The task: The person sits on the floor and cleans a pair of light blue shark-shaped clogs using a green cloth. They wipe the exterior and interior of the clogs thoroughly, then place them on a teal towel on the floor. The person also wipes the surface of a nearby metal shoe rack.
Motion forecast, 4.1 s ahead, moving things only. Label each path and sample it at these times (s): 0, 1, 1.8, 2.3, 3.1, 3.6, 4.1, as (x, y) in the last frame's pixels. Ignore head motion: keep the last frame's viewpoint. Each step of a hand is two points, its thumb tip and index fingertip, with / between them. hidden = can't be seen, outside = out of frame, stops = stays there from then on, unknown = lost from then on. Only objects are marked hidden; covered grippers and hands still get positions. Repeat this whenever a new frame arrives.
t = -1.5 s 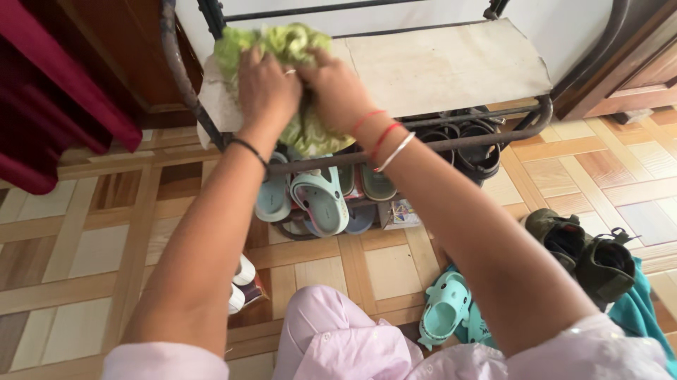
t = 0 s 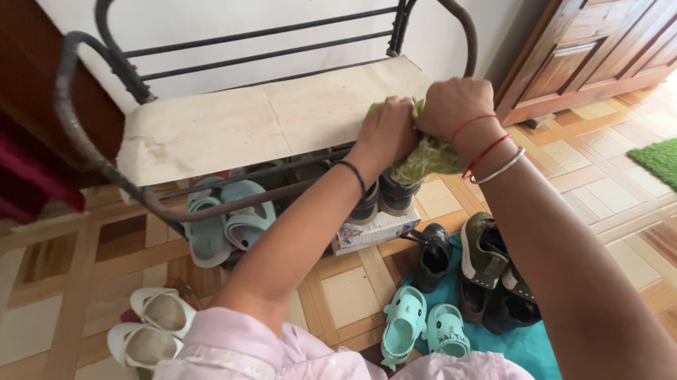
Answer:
green patterned cloth: (423, 148) (311, 131) (232, 119) (213, 126) (366, 86) (395, 109) (342, 139)
left hand: (410, 120)/(405, 113) (300, 135)/(292, 138) (229, 127)/(208, 117) (217, 117)/(195, 118) (361, 103)/(343, 79) (381, 126)/(374, 97) (322, 144)/(320, 123)
right hand: (420, 111)/(439, 112) (313, 137)/(313, 118) (246, 137)/(236, 109) (244, 146)/(219, 116) (389, 89)/(376, 70) (408, 120)/(412, 97) (357, 159)/(361, 130)

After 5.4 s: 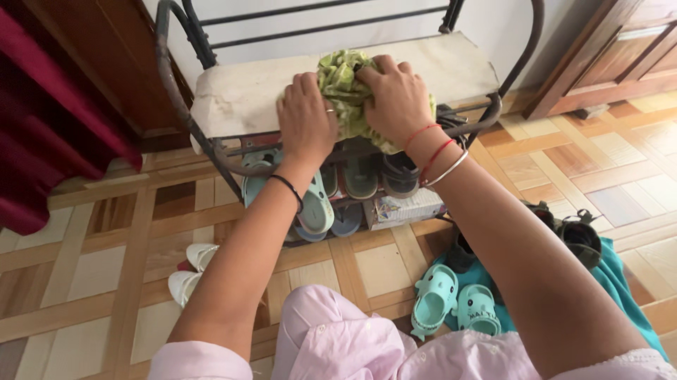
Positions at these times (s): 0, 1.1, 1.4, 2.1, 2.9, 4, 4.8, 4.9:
green patterned cloth: (347, 93) (358, 60) (327, 81) (427, 45) (472, 121) (458, 169) (497, 257) (497, 264)
left hand: (322, 103)/(315, 83) (334, 70)/(341, 63) (302, 84)/(316, 72) (404, 54)/(422, 39) (435, 101)/(456, 95) (431, 145)/(455, 135) (458, 201)/(482, 198) (472, 205)/(496, 200)
right hand: (371, 102)/(358, 78) (385, 77)/(374, 40) (350, 94)/(326, 71) (448, 60)/(433, 38) (480, 103)/(479, 96) (480, 165)/(479, 147) (501, 248)/(502, 197) (504, 254)/(508, 195)

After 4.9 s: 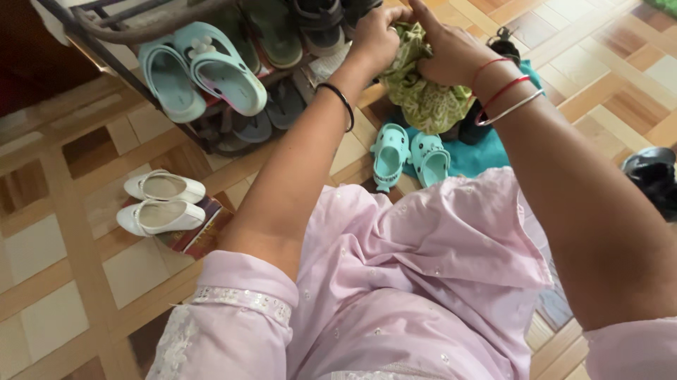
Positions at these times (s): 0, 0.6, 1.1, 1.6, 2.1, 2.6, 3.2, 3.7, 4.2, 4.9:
green patterned cloth: (423, 82) (412, 114) (461, 129) (452, 131) (450, 134) (452, 135) (538, 92) (454, 115) (394, 149) (419, 135)
light blue shark clog: (431, 158) (431, 158) (431, 158) (415, 166) (403, 145) (411, 146) (476, 151) (397, 134) (370, 142) (357, 141)
light blue shark clog: (389, 155) (389, 155) (389, 155) (389, 155) (389, 155) (380, 134) (436, 137) (414, 139) stops
left hand: (388, 29)/(409, 15) (416, 80)/(421, 72) (419, 164)/(415, 146) (411, 157)/(405, 150) (392, 141)/(388, 135) (398, 145)/(396, 137) (462, 140)/(457, 141) (398, 131)/(384, 120) (369, 154)/(360, 133) (351, 142)/(339, 136)
right hand: (426, 66)/outside (426, 112)/(426, 64) (473, 130)/(485, 108) (463, 131)/(473, 108) (461, 131)/(470, 111) (462, 132)/(473, 110) (535, 118)/(553, 83) (470, 125)/(472, 95) (392, 157)/(399, 134) (433, 134)/(445, 127)

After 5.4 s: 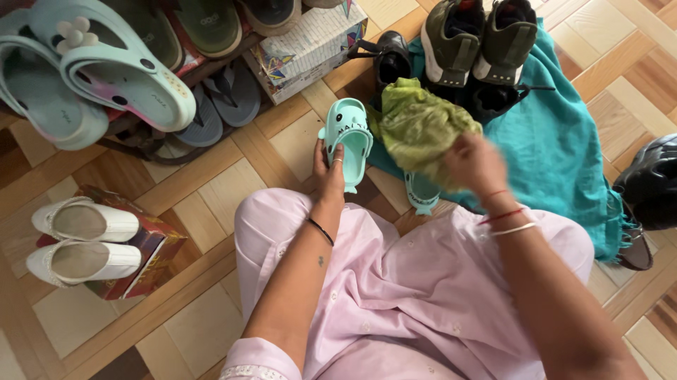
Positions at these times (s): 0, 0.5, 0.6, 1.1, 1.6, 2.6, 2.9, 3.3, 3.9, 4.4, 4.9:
green patterned cloth: (423, 129) (550, 122) (480, 137) (445, 152) (436, 138) (435, 127) (454, 153) (448, 164) (448, 170) (451, 171) (434, 173)
light blue shark clog: (347, 141) (365, 143) (372, 143) (379, 152) (377, 147) (387, 161) (391, 152) (364, 144) (365, 135) (367, 139) (365, 144)
left hand: (339, 145)/(325, 134) (365, 158)/(348, 137) (370, 162)/(354, 138) (381, 171)/(375, 150) (381, 168)/(368, 143) (383, 174)/(374, 146) (382, 170)/(378, 147) (359, 153)/(357, 142) (364, 156)/(355, 146) (365, 157)/(354, 145) (353, 149)/(370, 148)
right hand: (456, 149)/(465, 143) (557, 94)/(580, 83) (493, 114)/(509, 101) (414, 175)/(401, 130) (409, 156)/(387, 147) (415, 138)/(397, 117) (444, 128)/(427, 103) (400, 163)/(397, 136) (382, 176)/(371, 157) (389, 174)/(379, 150) (420, 148)/(413, 137)

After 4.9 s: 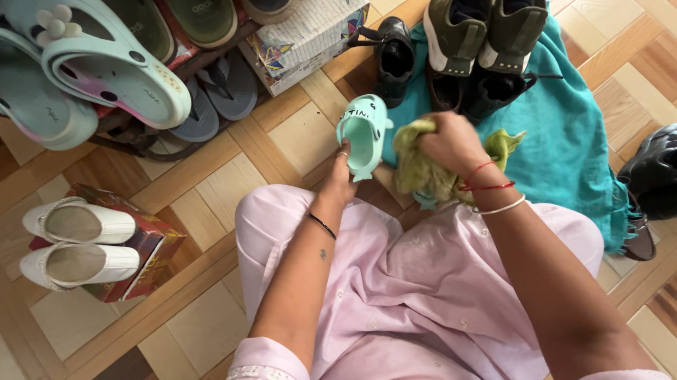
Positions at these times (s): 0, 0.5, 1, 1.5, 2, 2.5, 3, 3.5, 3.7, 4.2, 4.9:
green patterned cloth: (434, 164) (443, 162) (428, 155) (443, 175) (436, 163) (436, 167) (437, 163) (426, 163) (435, 159) (433, 162) (447, 151)
light blue shark clog: (362, 135) (371, 143) (373, 137) (375, 135) (379, 141) (383, 153) (377, 149) (369, 146) (371, 141) (380, 141) (390, 135)
left hand: (349, 140)/(367, 139) (352, 145)/(370, 146) (357, 141)/(363, 138) (360, 159)/(355, 131) (361, 167)/(382, 145) (366, 172)/(369, 146) (383, 170)/(353, 149) (353, 156)/(333, 146) (357, 159)/(342, 144) (362, 160)/(356, 146) (371, 166)/(370, 147)
right hand: (420, 139)/(412, 127) (403, 170)/(388, 135) (417, 143)/(412, 109) (446, 145)/(438, 129) (428, 156)/(414, 123) (436, 157)/(418, 139) (433, 168)/(414, 143) (420, 170)/(408, 146) (431, 155)/(424, 126) (407, 169)/(388, 144) (444, 142)/(443, 110)

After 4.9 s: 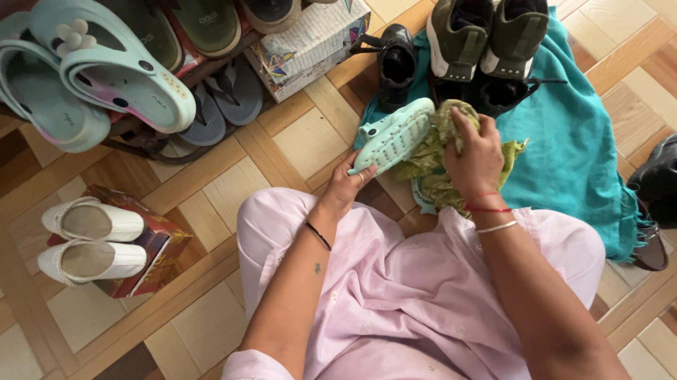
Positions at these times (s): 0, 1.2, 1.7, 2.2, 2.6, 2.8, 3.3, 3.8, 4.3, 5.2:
green patterned cloth: (450, 153) (450, 137) (451, 158) (434, 160) (434, 161) (431, 160) (440, 160) (427, 161) (428, 187) (416, 178)
light blue shark clog: (394, 137) (387, 138) (390, 132) (368, 142) (364, 133) (352, 128) (386, 136) (371, 124) (376, 146) (380, 137)
left hand: (374, 168)/(373, 149) (369, 174)/(378, 151) (364, 155)/(367, 142) (357, 150)/(346, 138) (351, 151)/(344, 149) (339, 147)/(342, 161) (356, 162)/(362, 151) (364, 162)/(363, 150) (362, 168)/(357, 147) (372, 167)/(368, 140)
right hand: (446, 144)/(445, 112) (437, 150)/(421, 125) (432, 146)/(435, 116) (440, 142)/(438, 121) (437, 144)/(435, 122) (435, 144)/(434, 122) (442, 135)/(450, 107) (414, 160)/(410, 132) (419, 161)/(418, 147) (416, 150)/(410, 138)

